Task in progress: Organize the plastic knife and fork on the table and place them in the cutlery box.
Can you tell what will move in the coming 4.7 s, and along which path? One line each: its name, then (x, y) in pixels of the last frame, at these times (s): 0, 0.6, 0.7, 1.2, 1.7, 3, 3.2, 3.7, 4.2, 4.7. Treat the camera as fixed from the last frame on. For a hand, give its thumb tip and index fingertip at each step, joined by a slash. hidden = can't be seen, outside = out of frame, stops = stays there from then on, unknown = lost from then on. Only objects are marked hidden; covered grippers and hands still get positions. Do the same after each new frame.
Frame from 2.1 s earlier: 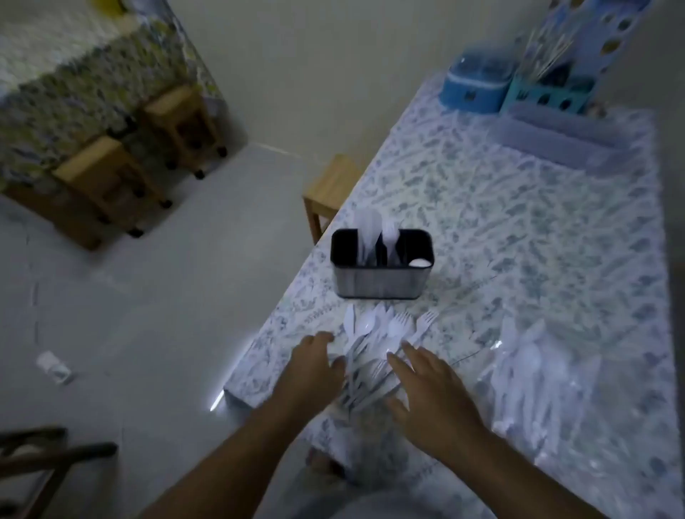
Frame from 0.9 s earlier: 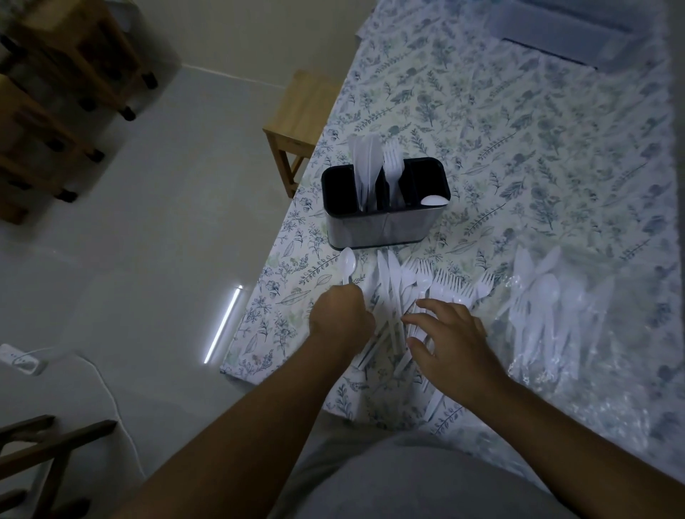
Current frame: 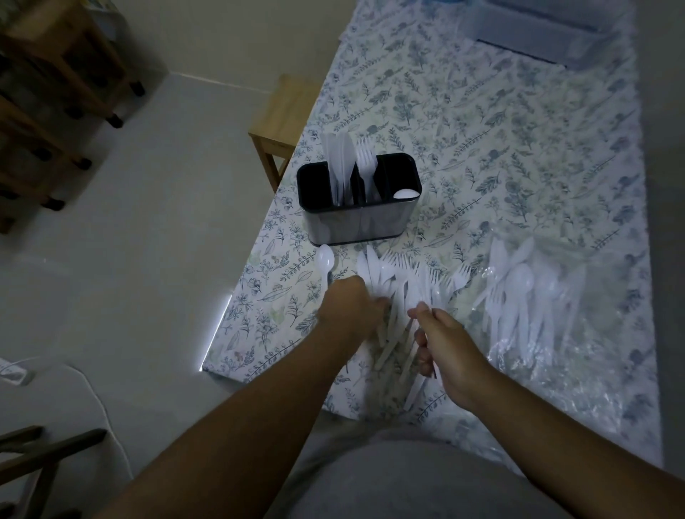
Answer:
bunch of white plastic knives: (423, 305) (426, 306) (425, 307) (434, 320) (434, 328) (425, 325) (424, 326) (421, 327) (423, 323) (417, 320)
left hand: (385, 296)/(367, 303) (378, 309)/(360, 316) (385, 313)/(370, 322) (359, 295)/(355, 294) (362, 299)/(352, 299) (351, 297)/(340, 290) (350, 299)/(339, 298) (350, 293)/(341, 287) (346, 296)/(342, 278) (344, 313)/(339, 275)
right hand: (418, 310)/(410, 326) (413, 313)/(409, 324) (407, 311)/(404, 319) (413, 321)/(412, 335) (419, 336)/(412, 324) (419, 316)/(403, 334) (418, 317)/(401, 335) (416, 318)/(399, 337) (411, 323)/(402, 330) (407, 323)/(398, 332)

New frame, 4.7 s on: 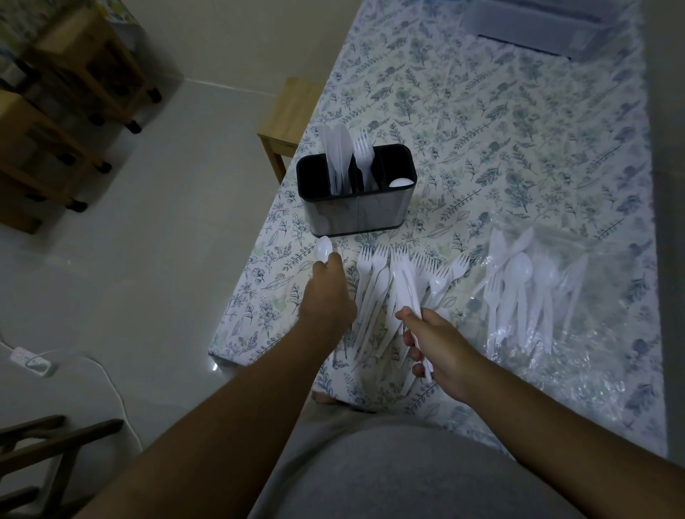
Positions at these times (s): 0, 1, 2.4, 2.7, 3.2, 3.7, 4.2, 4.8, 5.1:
bunch of white plastic knives: (412, 305) (421, 306) (444, 323) (452, 326) (469, 319) (475, 325) (478, 321) (437, 261) (422, 242)
white plastic spoon: (377, 297) (377, 297) (408, 294) (383, 291) (363, 306) stops
left hand: (343, 300)/(338, 264) (397, 325)/(399, 327) (391, 298)/(383, 302) (374, 296)/(372, 299) (399, 314)/(398, 310) (403, 306)/(395, 303) (406, 322)/(400, 324) (403, 292)/(410, 293) (344, 286)/(383, 285)
right hand: (403, 309)/(396, 318) (409, 305)/(401, 320) (436, 320)/(430, 318) (440, 324)/(435, 315) (465, 315)/(457, 318) (467, 326)/(456, 324) (469, 320)/(455, 325) (423, 269)/(413, 270) (395, 254)/(388, 254)

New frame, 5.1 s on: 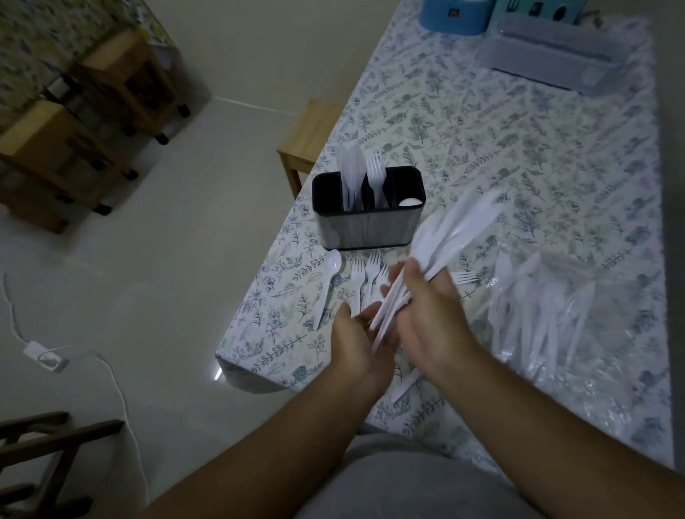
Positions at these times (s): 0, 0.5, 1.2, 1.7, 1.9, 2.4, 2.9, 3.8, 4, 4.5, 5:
bunch of white plastic knives: (428, 260) (396, 272) (384, 260) (370, 131) (361, 136) (348, 176) (348, 185) stops
bunch of white plastic forks: (370, 280) (370, 280) (370, 280) (370, 280) (370, 280) (370, 280) (370, 280) (383, 273) (416, 288) (480, 326) (477, 318)
left hand: (350, 297)/(388, 299) (386, 274)/(402, 279) (376, 267)/(385, 263) (358, 150)/(365, 141) (348, 149)/(355, 146) (333, 199)/(328, 173) (356, 270)/(346, 273) (376, 258)/(372, 264) (415, 278)/(413, 285) (436, 279)/(436, 267) (456, 319)/(466, 308)
right hand: (401, 269)/(393, 268) (388, 297)/(377, 292) (380, 272)/(370, 287) (357, 146)/(359, 147) (352, 148)/(353, 151) (366, 200)/(377, 168) (393, 300)/(385, 285) (423, 305)/(412, 316) (416, 298)/(404, 294) (463, 328)/(453, 330) (462, 314)/(450, 313)

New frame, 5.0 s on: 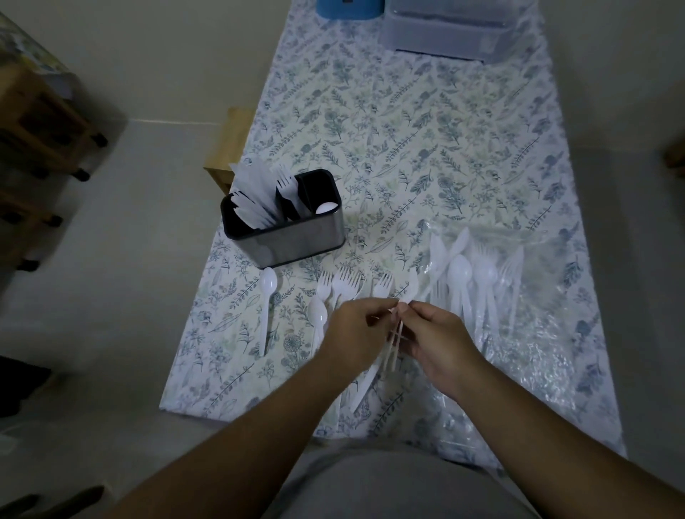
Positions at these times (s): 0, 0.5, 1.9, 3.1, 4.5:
bunch of white plastic forks: (401, 319) (411, 336) (379, 335) (374, 338) (364, 348)
left hand: (394, 317)/(402, 303) (380, 291)/(376, 285) (372, 336)/(381, 329) (362, 338)/(370, 325) (342, 349)/(354, 331)
right hand: (400, 309)/(390, 311) (406, 329)/(396, 335) (379, 327)/(371, 336) (373, 331)/(368, 334) (359, 343)/(356, 340)

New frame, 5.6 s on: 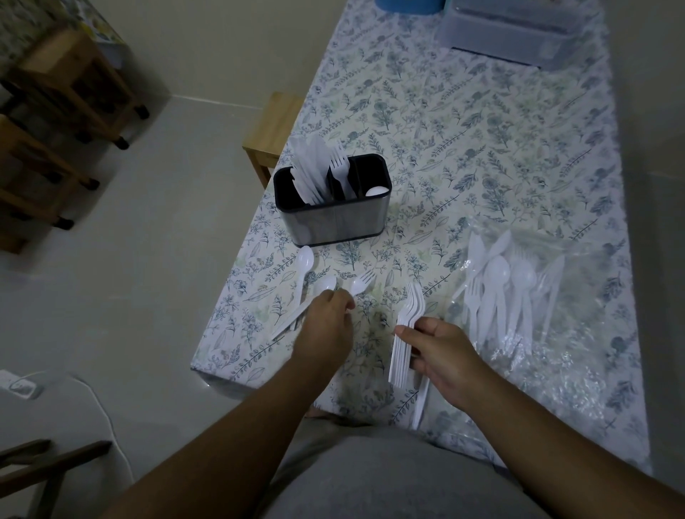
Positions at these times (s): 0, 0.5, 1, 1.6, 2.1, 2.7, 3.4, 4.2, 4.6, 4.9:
bunch of white plastic forks: (406, 334) (413, 331) (395, 316) (383, 299) (351, 139) (343, 171) stops
white plastic spoon: (301, 279) (301, 279) (301, 279) (301, 279) (301, 279) (301, 279) (301, 279) (487, 333) (488, 363) (475, 349)
white plastic spoon: (307, 304) (307, 304) (307, 304) (307, 304) (307, 304) (307, 304) (364, 308) (484, 333) (483, 362) (470, 349)
white plastic spoon: (422, 398) (422, 398) (422, 398) (422, 398) (422, 398) (422, 398) (422, 398) (422, 398) (460, 362) (460, 337)
left hand: (348, 307)/(350, 301) (389, 299)/(383, 296) (380, 293)/(388, 299) (385, 297)/(385, 289) (345, 140)/(350, 114) (316, 208)/(325, 186) (334, 303)/(330, 303) (428, 325)/(425, 322) (450, 357)/(434, 344) (435, 321)/(434, 319)
right hand: (395, 330)/(394, 329) (406, 324)/(402, 317) (388, 318)/(394, 326) (390, 310)/(379, 317) (354, 141)/(347, 123) (371, 199)/(371, 174) (366, 306)/(358, 306) (490, 324)/(487, 314) (490, 353)/(476, 331) (475, 343)/(461, 315)

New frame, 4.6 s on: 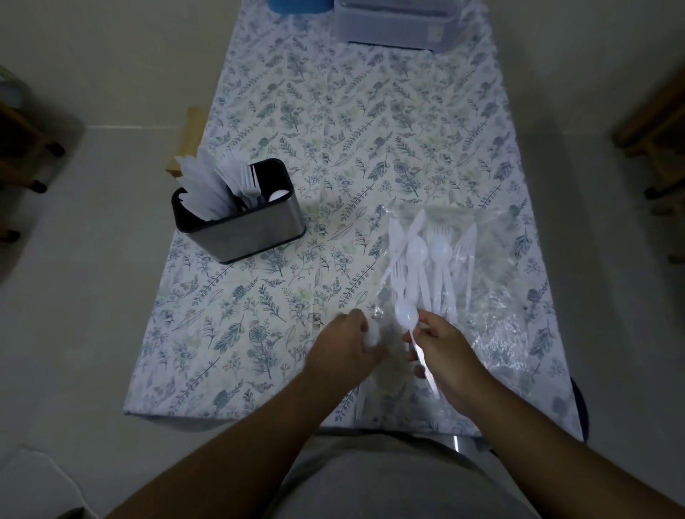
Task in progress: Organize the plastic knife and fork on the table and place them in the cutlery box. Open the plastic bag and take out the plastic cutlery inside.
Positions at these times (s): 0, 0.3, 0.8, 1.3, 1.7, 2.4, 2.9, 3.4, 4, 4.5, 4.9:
white plastic spoon: (415, 340) (400, 331) (346, 306) (256, 120) (263, 143) (273, 172) stops
white plastic spoon: (415, 340) (400, 330) (348, 306) (258, 121) (265, 143) (273, 172) stops
white plastic spoon: (369, 348) (368, 323) (341, 307) (240, 114) (257, 146) (274, 182) stops
clear plastic bag of cutlery: (453, 300) (453, 300) (453, 300) (453, 300) (453, 300) (453, 300) (444, 267) (441, 269) (439, 276) stops
left hand: (382, 342)/(366, 333) (360, 311)/(361, 309) (332, 279)/(341, 276) (236, 104)/(240, 88) (250, 150)/(259, 133) (389, 315)/(393, 273) (389, 363)/(386, 320) (375, 391)/(383, 353) (368, 397)/(377, 360) (366, 393)/(373, 361) (382, 396)/(377, 344)
right hand: (417, 330)/(403, 312) (399, 324)/(383, 300) (343, 287)/(334, 265) (250, 114)/(256, 81) (292, 175)/(294, 154) (446, 379)/(432, 344) (413, 368)/(412, 346) (403, 356)/(407, 353) (396, 344)/(395, 353) (392, 350)/(394, 354) (410, 307)/(408, 311)

